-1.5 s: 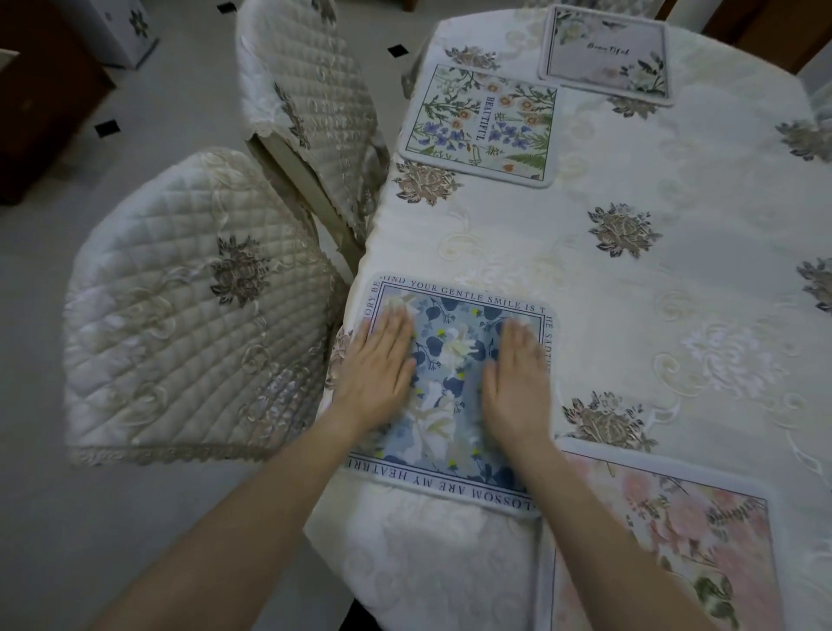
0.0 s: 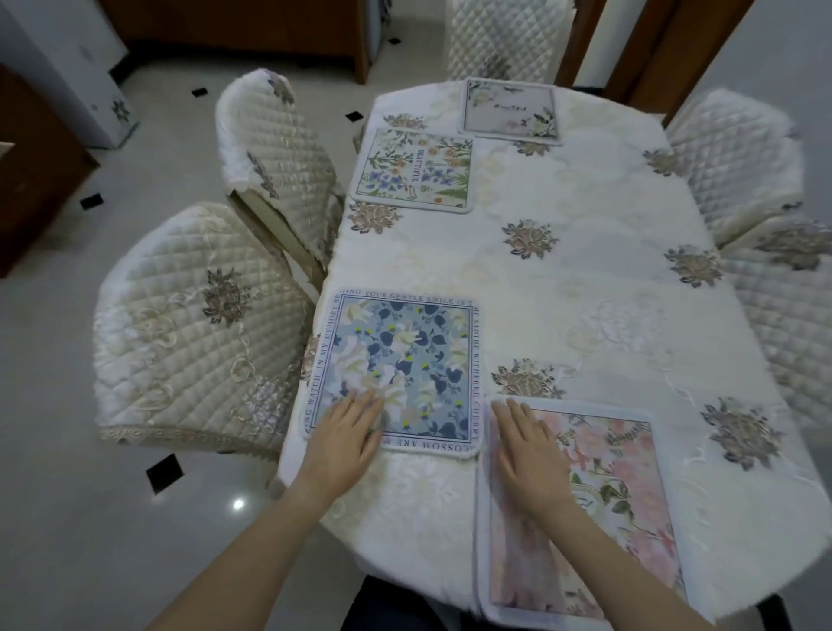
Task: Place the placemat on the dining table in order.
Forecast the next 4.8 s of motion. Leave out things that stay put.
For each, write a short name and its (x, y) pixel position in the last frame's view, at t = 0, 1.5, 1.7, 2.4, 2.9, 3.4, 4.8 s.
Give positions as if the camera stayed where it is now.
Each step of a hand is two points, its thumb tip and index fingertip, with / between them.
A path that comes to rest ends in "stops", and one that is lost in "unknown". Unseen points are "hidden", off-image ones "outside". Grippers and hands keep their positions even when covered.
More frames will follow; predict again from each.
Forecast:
pink floral placemat: (582, 501) (562, 491) (565, 498) (509, 482) (207, 625) (10, 614) outside
left hand: (380, 425)/(378, 399) (523, 526)/(512, 468) (537, 530)/(525, 473) (463, 560)/(444, 499) outside outside outside
right hand: (500, 439)/(497, 400) (675, 534)/(673, 484) (679, 553)/(668, 499) (619, 527)/(610, 468) outside/(247, 584) (30, 594)/outside outside

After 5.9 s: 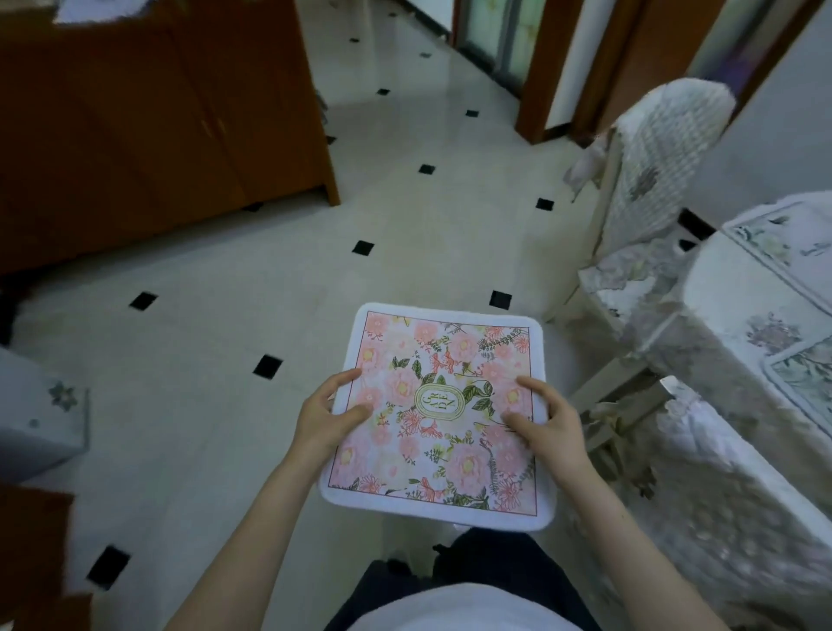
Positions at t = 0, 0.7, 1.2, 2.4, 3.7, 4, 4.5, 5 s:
pink floral placemat: (439, 402) (483, 199) (493, 126) (614, 42) outside outside outside outside
left hand: (370, 407)/(364, 373) (439, 191)/(439, 170) (459, 111)/(461, 97) (592, 25)/(601, 16) outside outside outside outside
right hand: (505, 415)/(515, 383) (528, 204)/(537, 189) (526, 130)/(538, 120) (633, 47)/(650, 45) (831, 62)/outside outside outside outside

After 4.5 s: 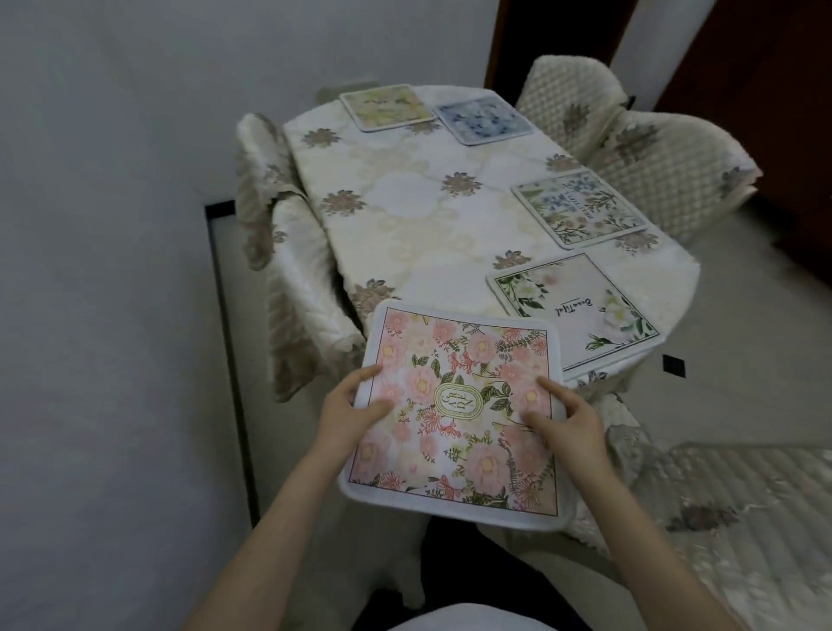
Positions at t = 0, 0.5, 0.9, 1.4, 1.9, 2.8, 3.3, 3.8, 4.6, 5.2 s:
pink floral placemat: (458, 401) (455, 289) (419, 265) (407, 275) stops
left hand: (392, 402)/(386, 367) (409, 289)/(400, 264) (382, 271)/(369, 254) (368, 283)/(352, 270) (375, 288)/(350, 275) (388, 251)/(376, 237) (373, 249)/(358, 239) (406, 288)/(392, 274) (398, 256)/(397, 253) (387, 390)/(404, 374)
right hand: (523, 414)/(535, 377) (505, 282)/(509, 258) (459, 243)/(457, 224) (447, 257)/(444, 240) (442, 258)/(443, 240) (387, 246)/(386, 233) (420, 234)/(423, 223) (421, 277)/(416, 261) (448, 242)/(441, 231) (460, 429)/(480, 406)

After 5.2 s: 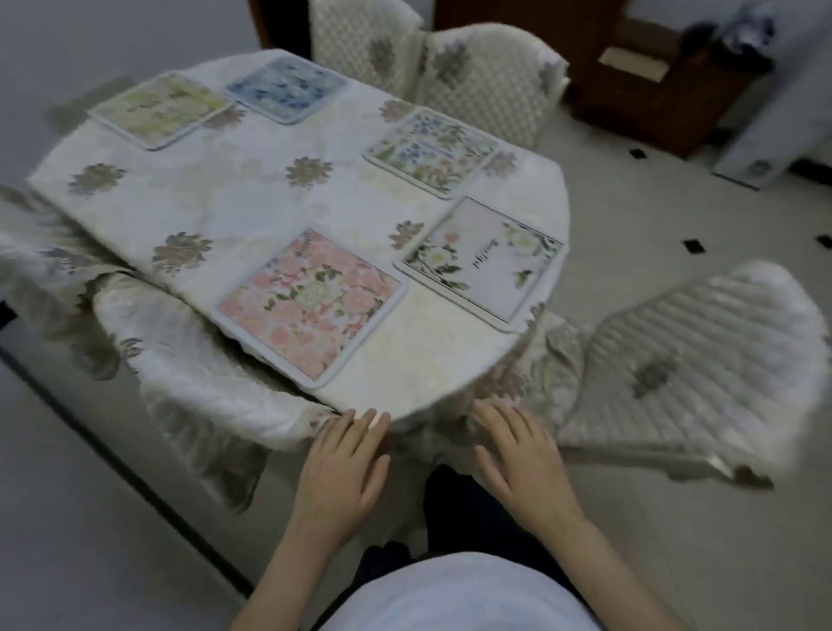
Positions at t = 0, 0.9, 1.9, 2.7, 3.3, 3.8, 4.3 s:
left hand: (384, 451)/(386, 418) outside outside outside (780, 67)/(752, 71) (714, 16)/(688, 27) outside/(597, 4)
right hand: (480, 444)/(479, 405) outside outside outside (827, 62)/(806, 65) (736, 6)/(715, 13) outside

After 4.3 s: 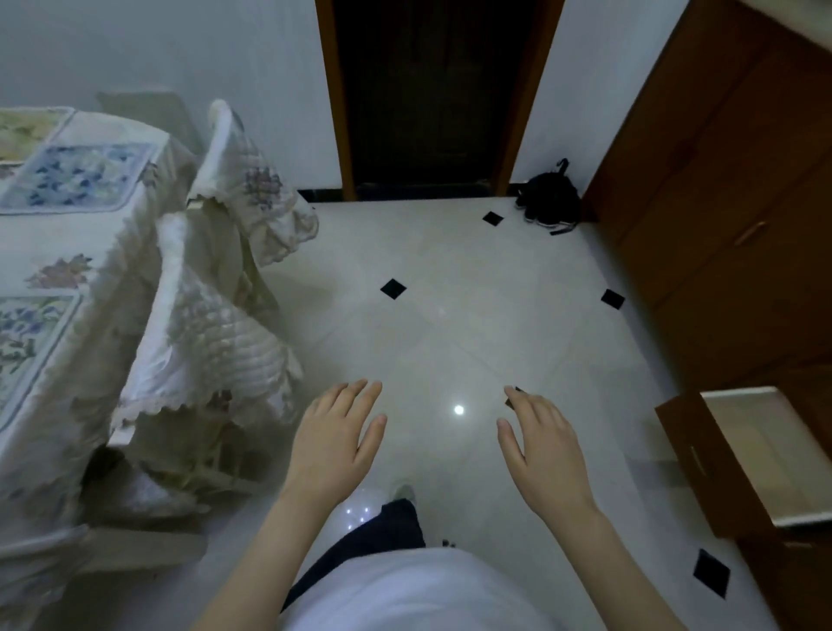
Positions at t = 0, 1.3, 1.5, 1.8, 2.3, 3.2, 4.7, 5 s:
left hand: (379, 412)/(374, 388) (334, 113)/(323, 118) (298, 77)/(289, 83) (260, 47)/(252, 52) (204, 14)/(193, 24) (53, 14)/(44, 25) outside outside
right hand: (503, 418)/(505, 392) (387, 100)/(381, 105) (348, 70)/(344, 72) (304, 42)/(300, 43) (232, 3)/(226, 15) (77, 3)/(65, 6) outside outside

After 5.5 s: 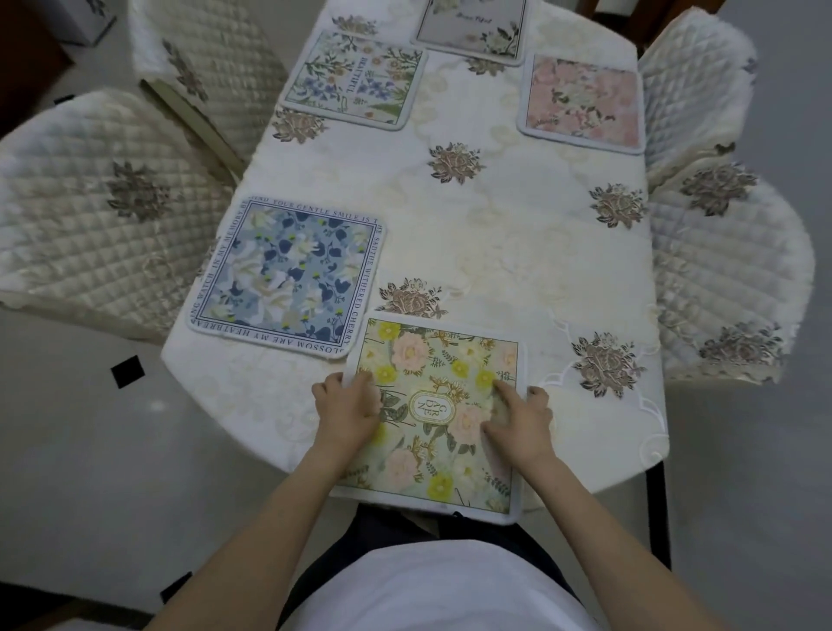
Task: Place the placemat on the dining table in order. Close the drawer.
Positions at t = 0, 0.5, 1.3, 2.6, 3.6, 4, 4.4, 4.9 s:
green and yellow floral placemat: (430, 409) (437, 408) (582, 279) stops
left hand: (374, 407)/(370, 377) (382, 414)/(392, 370) (543, 277)/(537, 241) (553, 239)/(543, 214) (572, 279)/(550, 259) (629, 261)/(612, 234) (580, 402)/(560, 356) (395, 543)/(353, 499)
right hand: (486, 425)/(496, 382) (492, 435)/(501, 381) (637, 294)/(655, 262) (638, 246)/(650, 229) (626, 291)/(627, 273) (667, 265)/(654, 238) (624, 399)/(604, 358) (466, 476)/(439, 429)

